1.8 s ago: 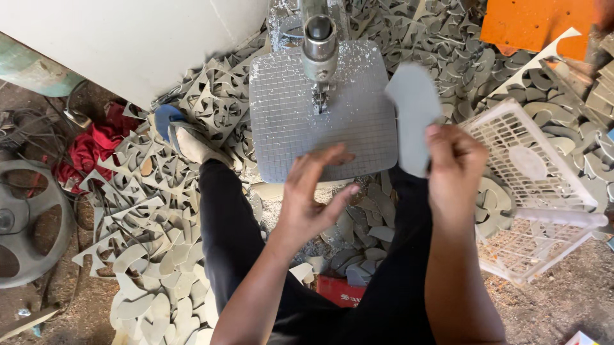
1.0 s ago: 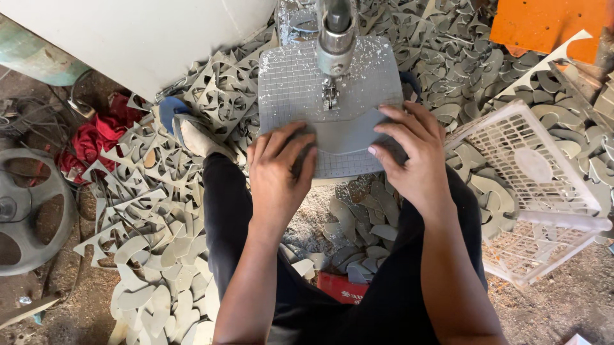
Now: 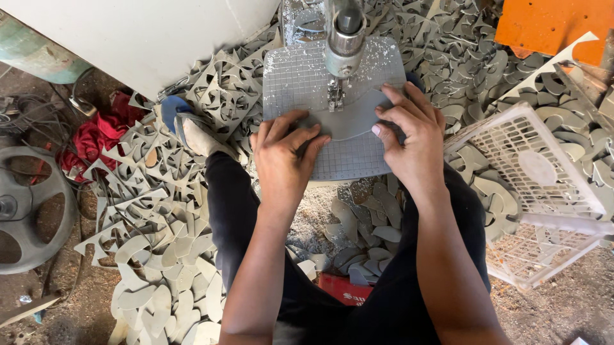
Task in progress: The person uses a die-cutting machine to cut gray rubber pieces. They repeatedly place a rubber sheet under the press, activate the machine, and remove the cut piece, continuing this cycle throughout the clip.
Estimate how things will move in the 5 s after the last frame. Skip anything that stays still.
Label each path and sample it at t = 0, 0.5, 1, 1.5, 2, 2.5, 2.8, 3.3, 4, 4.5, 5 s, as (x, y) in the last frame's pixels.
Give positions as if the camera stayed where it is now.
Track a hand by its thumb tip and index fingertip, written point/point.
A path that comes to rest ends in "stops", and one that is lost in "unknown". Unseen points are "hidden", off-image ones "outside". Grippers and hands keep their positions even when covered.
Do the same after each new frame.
left hand: (328, 141)/(318, 128) (328, 137)/(315, 126) (324, 132)/(315, 120) (320, 128)/(314, 113) (315, 123)/(297, 94) (347, 134)/(301, 97) (350, 132)/(303, 92) (345, 131)/(306, 82) (331, 122)/(317, 77) (340, 135)/(316, 91) (335, 129)/(320, 84)
right hand: (377, 129)/(380, 121) (375, 125)/(378, 116) (374, 126)/(379, 115) (371, 129)/(383, 123) (363, 136)/(381, 129) (356, 139)/(377, 132) (368, 146)/(371, 132) (359, 148)/(373, 113) (342, 151)/(365, 131) (341, 150)/(367, 128) (346, 153)/(365, 128)

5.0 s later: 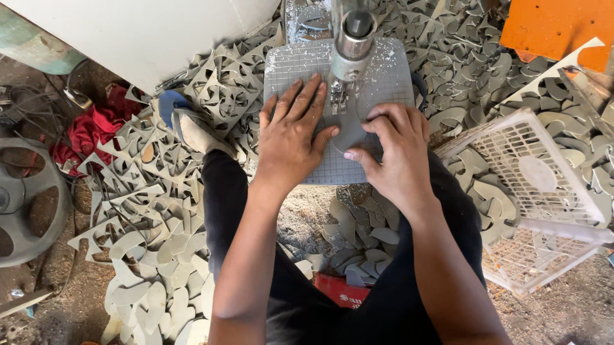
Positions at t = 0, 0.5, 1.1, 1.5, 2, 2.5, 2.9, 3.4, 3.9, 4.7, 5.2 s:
curved gray rubber piece: (346, 122) (343, 121) (341, 119) (341, 116) (340, 114) (338, 111) (335, 106) (332, 98) (332, 89) (332, 81) (331, 76)
left hand: (337, 130)/(322, 84) (331, 124)/(324, 84) (331, 137)/(321, 100) (340, 143)/(322, 99) (334, 137)/(320, 100) (332, 133)/(317, 98) (331, 130)/(317, 96) (330, 124)/(317, 92) (328, 119)/(325, 93) (327, 112)/(323, 85) (327, 106)/(324, 79)
right hand: (347, 155)/(366, 130) (334, 151)/(356, 103) (336, 148)/(358, 102) (348, 155)/(359, 101) (345, 155)/(359, 100) (340, 151)/(359, 98) (337, 147)/(359, 96) (335, 144)/(360, 97) (333, 142)/(360, 94) (332, 136)/(361, 91) (329, 134)/(362, 90)

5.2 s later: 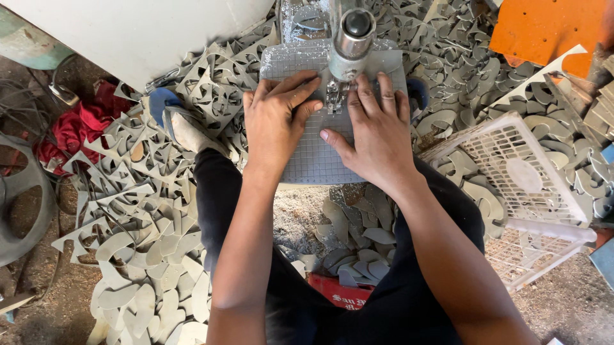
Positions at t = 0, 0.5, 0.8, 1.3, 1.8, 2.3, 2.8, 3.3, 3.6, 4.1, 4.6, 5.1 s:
curved gray rubber piece: (326, 77) (312, 58) (302, 75) (305, 131) (523, 198) hidden hidden hidden hidden hidden hidden hidden
curved gray rubber piece: hidden hidden hidden hidden hidden hidden hidden hidden (373, 191) (359, 151) stops
left hand: (323, 106)/(319, 79) (304, 103)/(295, 87) (306, 124)/(287, 107) (320, 184)/(313, 188) (338, 241)/(337, 231) (336, 226)/(338, 216) (327, 218)/(322, 208) (322, 237)/(317, 234) (330, 200)/(328, 199) (329, 160)/(317, 132) (343, 164)/(312, 130) (343, 161)/(313, 125)
right hand: (324, 134)/(357, 91) (364, 125)/(404, 83) (359, 155)/(377, 108) (333, 202)/(329, 164) (509, 249)/(529, 223) (386, 109)/(402, 75) (378, 126)/(393, 94) (368, 128)/(385, 92) (412, 145)/(405, 129) (386, 157)/(391, 131) (374, 172)/(379, 137) (373, 171)/(379, 136)

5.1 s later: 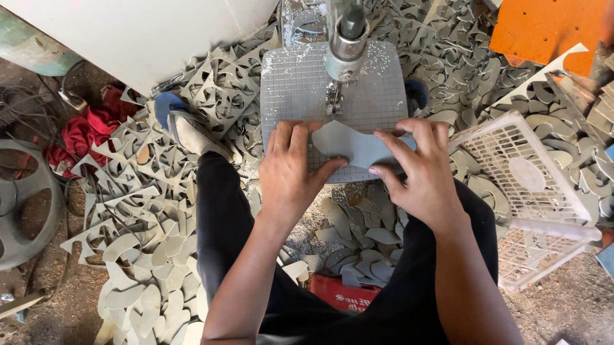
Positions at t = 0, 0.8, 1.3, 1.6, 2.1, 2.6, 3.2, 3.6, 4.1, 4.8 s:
curved gray rubber piece: (357, 148) (351, 137) (350, 136) (350, 134) (349, 132) (348, 130) (347, 127) stops
left hand: (343, 161)/(314, 126) (338, 152)/(318, 119) (337, 151)/(315, 118) (335, 150)/(315, 116) (349, 147)/(313, 109) (346, 141)/(313, 103) (340, 135)/(311, 93) (338, 133)/(313, 88) (335, 130)/(317, 83) (327, 126)/(318, 84)
right hand: (374, 171)/(379, 136) (368, 159)/(371, 129) (365, 158)/(373, 129) (363, 157)/(373, 127) (358, 155)/(371, 129) (353, 153)/(370, 127) (347, 151)/(368, 126) (344, 148)/(366, 127) (341, 146)/(365, 126) (332, 141)/(358, 127)

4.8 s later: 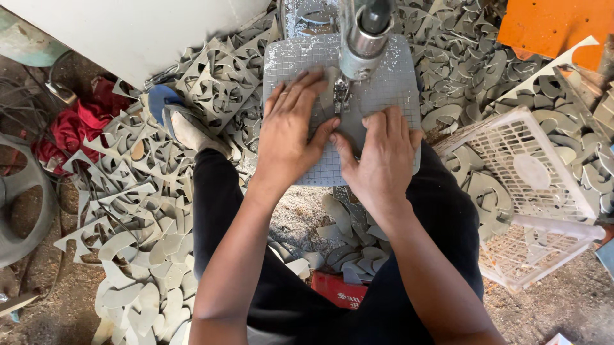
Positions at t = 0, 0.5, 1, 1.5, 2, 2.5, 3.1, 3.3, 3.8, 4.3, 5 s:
curved gray rubber piece: (349, 123) (347, 123) (347, 121) (348, 128) (346, 125) (345, 123) (339, 117) (337, 115) (333, 111) (330, 104) (329, 97)
left hand: (333, 124)/(324, 78) (313, 140)/(321, 105) (315, 139)/(320, 98) (367, 169)/(321, 113) (358, 163)/(321, 103) (353, 161)/(322, 98) (334, 159)/(319, 97) (328, 156)/(328, 108) (314, 147)/(326, 120) (312, 144)/(317, 116) (324, 120)/(318, 100)
right hand: (337, 139)/(365, 124) (334, 135)/(362, 124) (331, 133)/(361, 120) (365, 183)/(368, 154) (359, 183)/(365, 151) (369, 140)/(367, 106) (366, 124)/(361, 94) (366, 125)/(360, 94) (367, 125)/(362, 98) (364, 128)/(358, 102) (363, 131)/(358, 103)

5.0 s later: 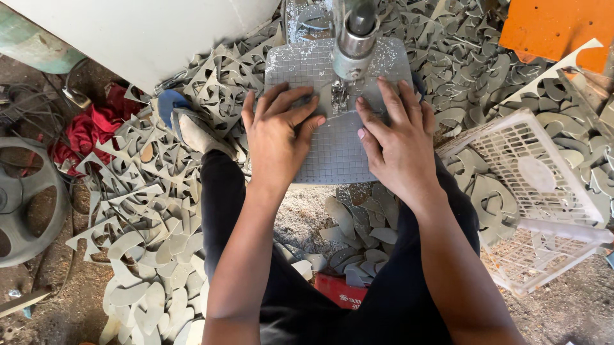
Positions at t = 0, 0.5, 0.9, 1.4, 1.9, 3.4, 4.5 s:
curved gray rubber piece: (329, 99) (328, 93) (329, 87) (314, 64) (267, 98) hidden hidden
left hand: (323, 122)/(318, 102) (323, 113)/(318, 91) (323, 105)/(318, 83) (313, 90)/(296, 85) (243, 145)/(246, 140) (332, 208)/(350, 187) (315, 172)/(304, 147)
right hand: (362, 133)/(358, 105) (364, 133)/(359, 108) (362, 133)/(358, 106) (384, 125)/(390, 118) (413, 132)/(411, 113) (412, 120)/(398, 109) (376, 175)/(367, 152)

